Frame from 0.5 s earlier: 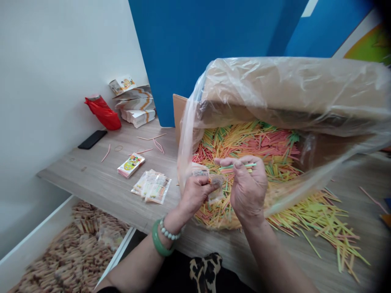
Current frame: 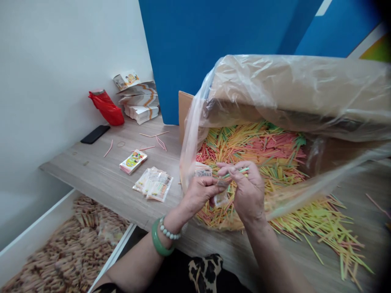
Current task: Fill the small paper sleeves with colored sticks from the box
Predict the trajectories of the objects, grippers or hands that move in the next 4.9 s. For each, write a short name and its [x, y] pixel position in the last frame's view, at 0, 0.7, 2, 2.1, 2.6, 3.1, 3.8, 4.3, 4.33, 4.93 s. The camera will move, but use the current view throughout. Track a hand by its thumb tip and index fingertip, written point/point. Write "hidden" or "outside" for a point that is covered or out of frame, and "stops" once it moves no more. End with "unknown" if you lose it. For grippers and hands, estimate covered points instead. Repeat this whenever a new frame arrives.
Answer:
small printed sleeve: [221, 190] [220, 182] [162, 181] [164, 182] [158, 185] stops
small printed sleeve: hidden hidden [203, 180] [204, 178] [225, 170] [226, 183] [214, 189] [211, 188] [210, 187] [209, 185]
bunch of colored sticks: [232, 173] [224, 177] hidden hidden hidden hidden hidden hidden hidden hidden
left hand: [230, 186]/[221, 194] [218, 175]/[219, 183] [165, 177]/[159, 165] [163, 174]/[157, 164] [215, 174]/[210, 160] [241, 191]/[235, 186] [220, 184]/[215, 187] [215, 182]/[212, 184] [215, 182]/[212, 184] [214, 181]/[209, 183]
right hand: [231, 168]/[233, 170] [231, 172]/[229, 161] [210, 181]/[209, 183] [214, 179]/[212, 184] [233, 172]/[231, 178] [234, 186]/[233, 194] [248, 181]/[252, 178] [251, 172]/[247, 171] [251, 170]/[246, 169] [243, 171]/[240, 170]

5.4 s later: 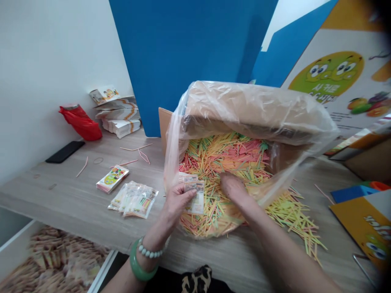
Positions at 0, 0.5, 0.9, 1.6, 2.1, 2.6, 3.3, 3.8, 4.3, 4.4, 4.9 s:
small printed sleeve: [195, 197] [195, 194] [198, 188] [202, 180] [200, 190] [204, 195] [206, 195] [207, 193] [206, 190] [206, 190] [206, 194]
bunch of colored sticks: hidden [234, 165] [215, 175] [215, 178] [212, 180] [228, 175] [221, 175] [210, 180] hidden hidden hidden
left hand: [200, 191]/[197, 193] [199, 188]/[195, 192] [201, 186]/[200, 185] [205, 178]/[204, 179] [205, 185]/[201, 188] [210, 187]/[204, 194] [214, 186]/[205, 195] [213, 188]/[207, 199] [208, 179]/[212, 186] [208, 179]/[213, 185] [209, 183]/[214, 191]
right hand: [227, 181]/[221, 181] [230, 166]/[229, 167] [213, 174]/[214, 175] [209, 180]/[209, 179] [209, 182]/[208, 183] [225, 168]/[228, 168] [221, 166]/[221, 169] [207, 173]/[209, 179] [220, 166]/[207, 164] [228, 163]/[213, 161] [206, 177]/[198, 174]

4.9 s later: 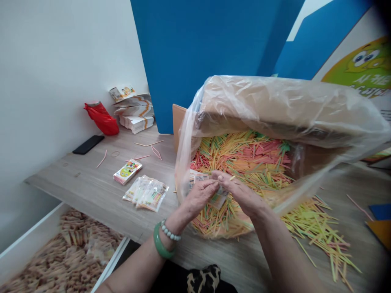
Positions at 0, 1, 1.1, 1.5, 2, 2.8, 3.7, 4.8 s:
small printed sleeve: [218, 195] [214, 200] [212, 198] [213, 186] [207, 190] [160, 193] [160, 197] [160, 197]
small printed sleeve: hidden hidden hidden hidden hidden [199, 188] [225, 183] [223, 190]
left hand: [222, 183]/[226, 192] [218, 185]/[221, 196] [216, 185]/[219, 195] [211, 180]/[218, 185] [209, 190]/[210, 191] [163, 190]/[167, 190] [228, 182]/[226, 181] [200, 178]/[200, 165]
right hand: [218, 176]/[210, 173] [214, 180]/[205, 180] [213, 181]/[205, 177] [216, 183]/[219, 187] [213, 187]/[214, 191] [202, 187]/[207, 186] [229, 180]/[222, 176] [227, 187]/[219, 181]

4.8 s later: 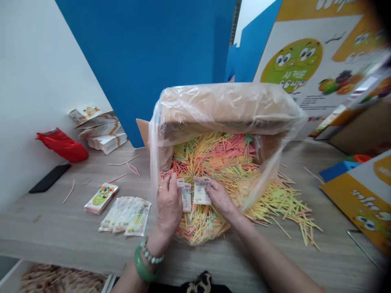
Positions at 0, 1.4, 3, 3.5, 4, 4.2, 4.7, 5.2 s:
small printed sleeve: [202, 191] hidden [213, 190] [201, 186] [190, 185] [190, 195] stops
bunch of colored sticks: hidden hidden hidden [210, 177] [211, 181] [212, 179] [212, 179] [203, 185]
right hand: [205, 188]/[197, 183] [241, 174]/[242, 172] [199, 181]/[199, 184] [204, 178]/[205, 179] [205, 177]/[206, 181] [209, 173]/[210, 175] [208, 173]/[208, 178] [201, 187]/[199, 188]

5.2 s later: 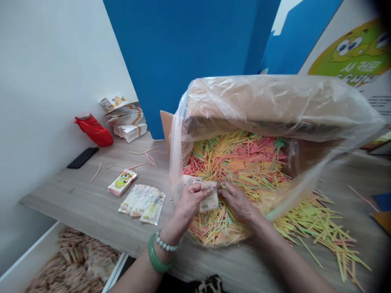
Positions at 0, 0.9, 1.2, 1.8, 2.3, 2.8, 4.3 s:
small printed sleeve: [208, 197] [214, 202] [212, 199] [213, 201] [214, 198] [211, 192] [202, 201]
bunch of colored sticks: [222, 187] [227, 183] [228, 182] [228, 183] [223, 186] [219, 183] hidden
right hand: [219, 189]/[217, 189] [227, 175]/[222, 176] [228, 174]/[226, 175] [227, 176]/[226, 177] [224, 180]/[215, 184] [218, 176]/[217, 181] [210, 192]/[216, 196]

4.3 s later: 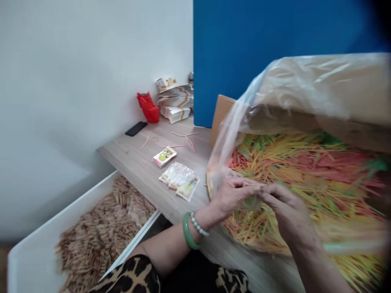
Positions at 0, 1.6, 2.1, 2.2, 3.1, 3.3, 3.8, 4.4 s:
small printed sleeve: [252, 196] [185, 186] stops
small printed sleeve: hidden [239, 189] [249, 184] [249, 184] [244, 187] [246, 190] [243, 188] [251, 190]
bunch of colored sticks: hidden hidden hidden hidden hidden hidden [296, 178] [285, 185]
left hand: [262, 188]/[262, 191] [235, 182]/[239, 173] [253, 190]/[252, 190] unknown
right hand: [256, 191]/[261, 198] [250, 186]/[241, 189] [300, 191]/[293, 191] [306, 194]/[299, 191] [299, 189]/[294, 185] [283, 186]/[278, 185] [287, 178]/[283, 176] [283, 183]/[282, 184]

